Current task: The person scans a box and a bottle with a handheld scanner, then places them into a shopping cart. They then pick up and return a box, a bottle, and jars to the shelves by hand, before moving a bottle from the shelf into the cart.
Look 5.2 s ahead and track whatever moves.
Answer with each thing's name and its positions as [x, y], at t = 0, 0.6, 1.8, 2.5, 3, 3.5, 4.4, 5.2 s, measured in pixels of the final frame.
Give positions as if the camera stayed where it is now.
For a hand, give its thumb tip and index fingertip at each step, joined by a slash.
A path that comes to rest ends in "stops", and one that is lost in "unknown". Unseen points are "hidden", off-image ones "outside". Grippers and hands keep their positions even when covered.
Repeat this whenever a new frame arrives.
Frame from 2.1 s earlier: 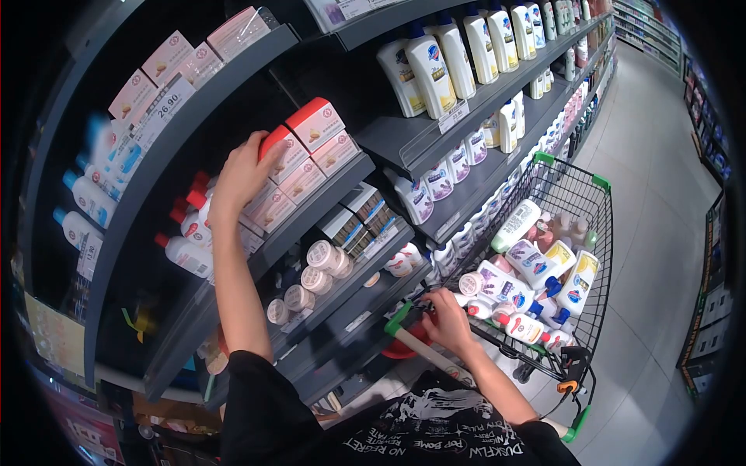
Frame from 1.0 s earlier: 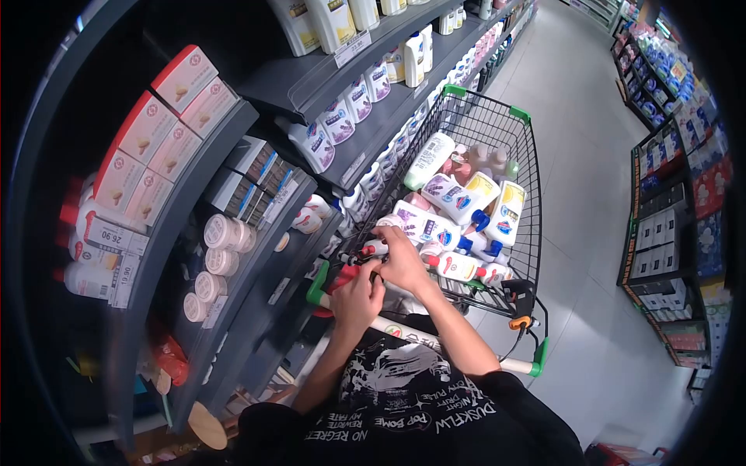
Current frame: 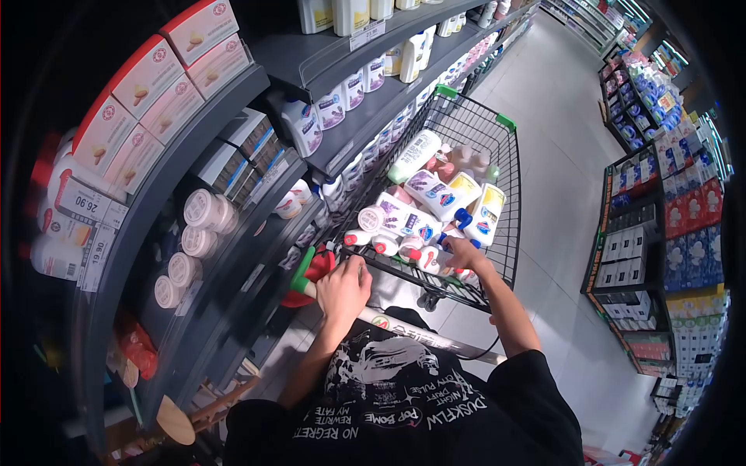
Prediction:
white bottle with red cap: [434, 260] [429, 251] [289, 262] [270, 223] stops
white bottle with red cap: [385, 245] [385, 245] [385, 245] [385, 245] [385, 245] [382, 244] [366, 242] [273, 306]
left hand: [363, 270]/[360, 267] [365, 272]/[360, 270] [301, 273]/[281, 254] [271, 232]/[260, 222] [276, 227]/[265, 224] [334, 257]/[336, 254] [342, 255]/[334, 237] [299, 320]/[273, 295]
right hand: [445, 266]/[444, 246] [439, 270]/[437, 250] [353, 264]/[355, 243] [352, 271]/[350, 252] [356, 267]/[354, 250] [392, 257]/[378, 245] [378, 223]/[379, 204] [336, 267]/[327, 265]

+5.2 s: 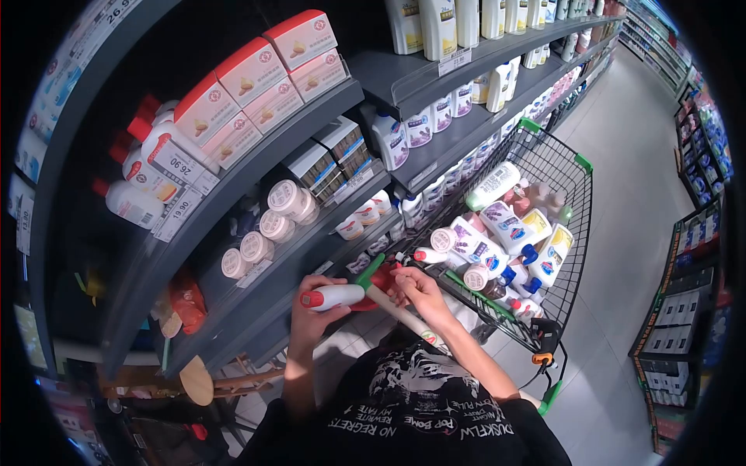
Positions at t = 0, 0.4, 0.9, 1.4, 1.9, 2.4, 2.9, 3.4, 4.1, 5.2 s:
white bottle with red cap: [333, 297] [323, 272] [329, 240] stops
white bottle with red cap: [525, 309] [525, 309] [525, 309] [525, 309] [525, 309] [526, 306] [404, 244] [197, 279] [126, 195] [140, 195]
left hand: [354, 315]/[336, 287] [333, 278]/[321, 266] [332, 241]/[321, 235] [327, 253]/[316, 247] [405, 272]/[407, 268] [404, 275]/[404, 271] [399, 275]/[378, 232] [214, 292]/[182, 271] [139, 198]/[120, 180] [393, 280]/[397, 283]
right hand: [400, 275]/[392, 272] [397, 280]/[392, 280] [398, 285]/[397, 283] [432, 272]/[428, 263] [515, 294]/[517, 286] [523, 293]/[524, 288] [422, 240]/[434, 232] [346, 288]/[349, 270] [352, 297]/[351, 286] [430, 261]/[426, 250]

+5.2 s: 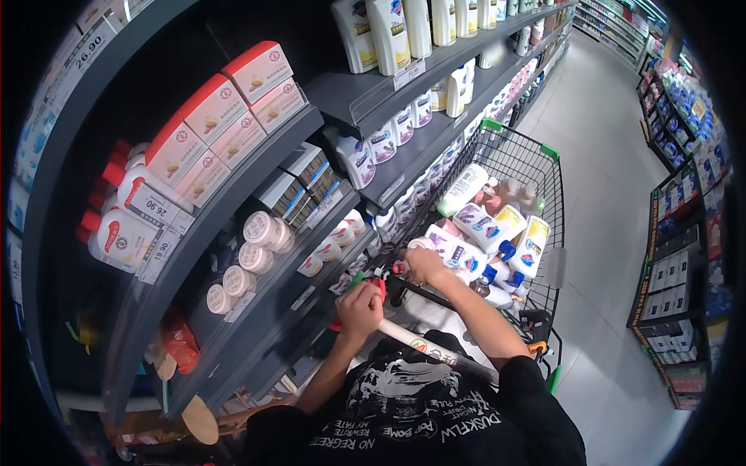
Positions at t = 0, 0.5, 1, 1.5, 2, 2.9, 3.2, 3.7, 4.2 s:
white bottle with red cap: [402, 267] [404, 260] [417, 241] [352, 276] [89, 320] [105, 272] stops
left hand: [375, 295]/[380, 298] [372, 293]/[375, 296] [376, 287]/[374, 278] [368, 290]/[352, 257] [106, 312]/[75, 313] [124, 275]/[104, 257] [125, 281]/[105, 258] [122, 292]/[98, 261] [111, 311]/[90, 316]
right hand: [409, 271]/[404, 262] [406, 267]/[407, 267] [424, 212]/[420, 213] [370, 220]/[345, 217] [355, 298]/[353, 296] [358, 301]/[354, 300] stops

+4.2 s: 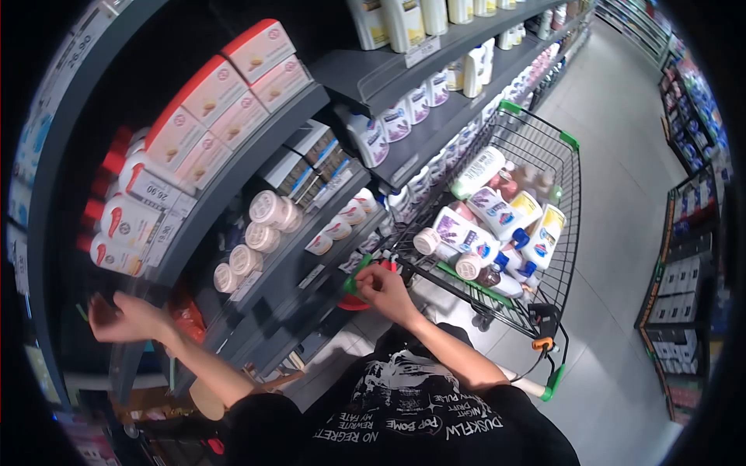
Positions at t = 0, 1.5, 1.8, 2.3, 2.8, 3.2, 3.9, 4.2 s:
round pale pink jar: [467, 268] [405, 255] [360, 265] [236, 245] [246, 232] stops
left hand: [116, 295]/[95, 301] [415, 276]/[389, 242] [369, 274]/[340, 250] [244, 247]/[213, 239] [256, 235]/[233, 221] [254, 237]/[227, 220] [398, 283]/[399, 279] [393, 284]/[395, 281]
right hand: [361, 287]/[359, 280] [394, 275]/[411, 236] [385, 292]/[387, 256] [396, 289]/[392, 273] [400, 295]/[396, 279] [401, 295]/[398, 280] [430, 263]/[430, 246] [432, 253]/[419, 233]

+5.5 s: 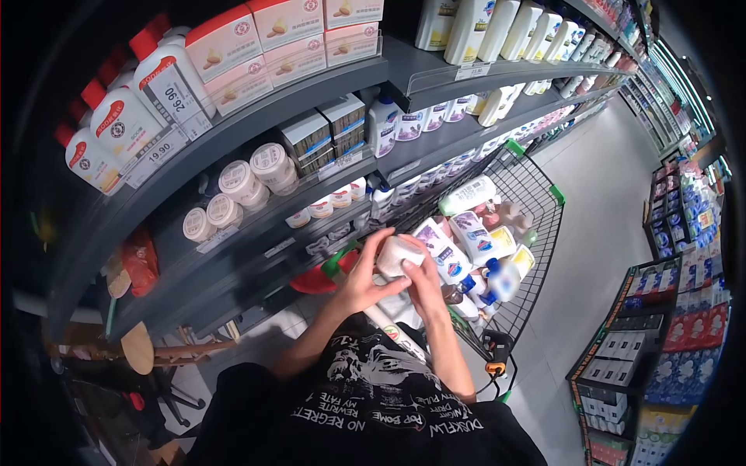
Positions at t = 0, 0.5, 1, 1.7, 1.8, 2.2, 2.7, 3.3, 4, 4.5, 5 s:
round pale pink jar: [400, 255] [264, 232] [203, 206] [213, 206] stops
wire shopping cart with green corners: [472, 254] [472, 254] [472, 254] [472, 254] [472, 254] [472, 254] [472, 254] [472, 254] [468, 251] [478, 243] [492, 233]
left hand: [404, 282]/[393, 233] [289, 239]/[254, 213] [223, 201]/[193, 195] [317, 223]/[314, 212] [378, 248]/[379, 243] [381, 258]/[379, 254] [379, 256]/[375, 253] [381, 255]/[378, 252] [383, 259]/[380, 256] [387, 262]/[383, 259] [402, 253]/[397, 249]
right hand: [401, 263]/[402, 238] [370, 275]/[369, 258] [368, 287]/[375, 267] [366, 289]/[373, 271] [372, 287]/[376, 270] [428, 260]/[433, 245] [489, 265]/[498, 256] [476, 261]/[491, 259] [487, 256]/[480, 267] [485, 256]/[478, 268] [487, 245]/[484, 255]

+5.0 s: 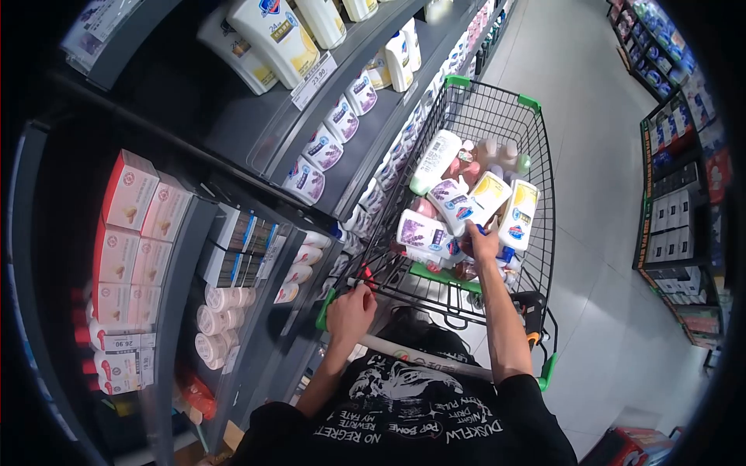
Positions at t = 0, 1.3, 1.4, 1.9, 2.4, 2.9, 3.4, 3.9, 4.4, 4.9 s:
lavender body wash pump bottle: [456, 206] [396, 165] [388, 160] [330, 186] [351, 145] [361, 123] [361, 128] stops
lavender body wash pump bottle: [425, 235] [425, 235] [425, 235] [425, 235] [425, 235] [425, 235] [425, 235] [474, 189] [474, 171] [452, 138]
wire shopping cart with green corners: [459, 219] [430, 111] [430, 111] [455, 134] [462, 139] [464, 136] [462, 132] [440, 124] [431, 129] [428, 117]
left hand: [372, 296]/[367, 294] [411, 177]/[399, 150] [399, 160]/[382, 139] [329, 186]/[316, 172] [357, 152]/[344, 134] [368, 120]/[356, 120] [363, 130]/[354, 128] [404, 179]/[406, 164] [401, 173]/[400, 162] [426, 158]/[404, 123]
right hand: [468, 221]/[472, 230] [411, 171]/[404, 138] [413, 175]/[422, 142] [369, 224]/[377, 211] [373, 216]/[381, 207] [383, 228]/[389, 216] [385, 227]/[388, 213] [490, 197]/[499, 181] [485, 164]/[494, 164] [434, 113]/[428, 92]

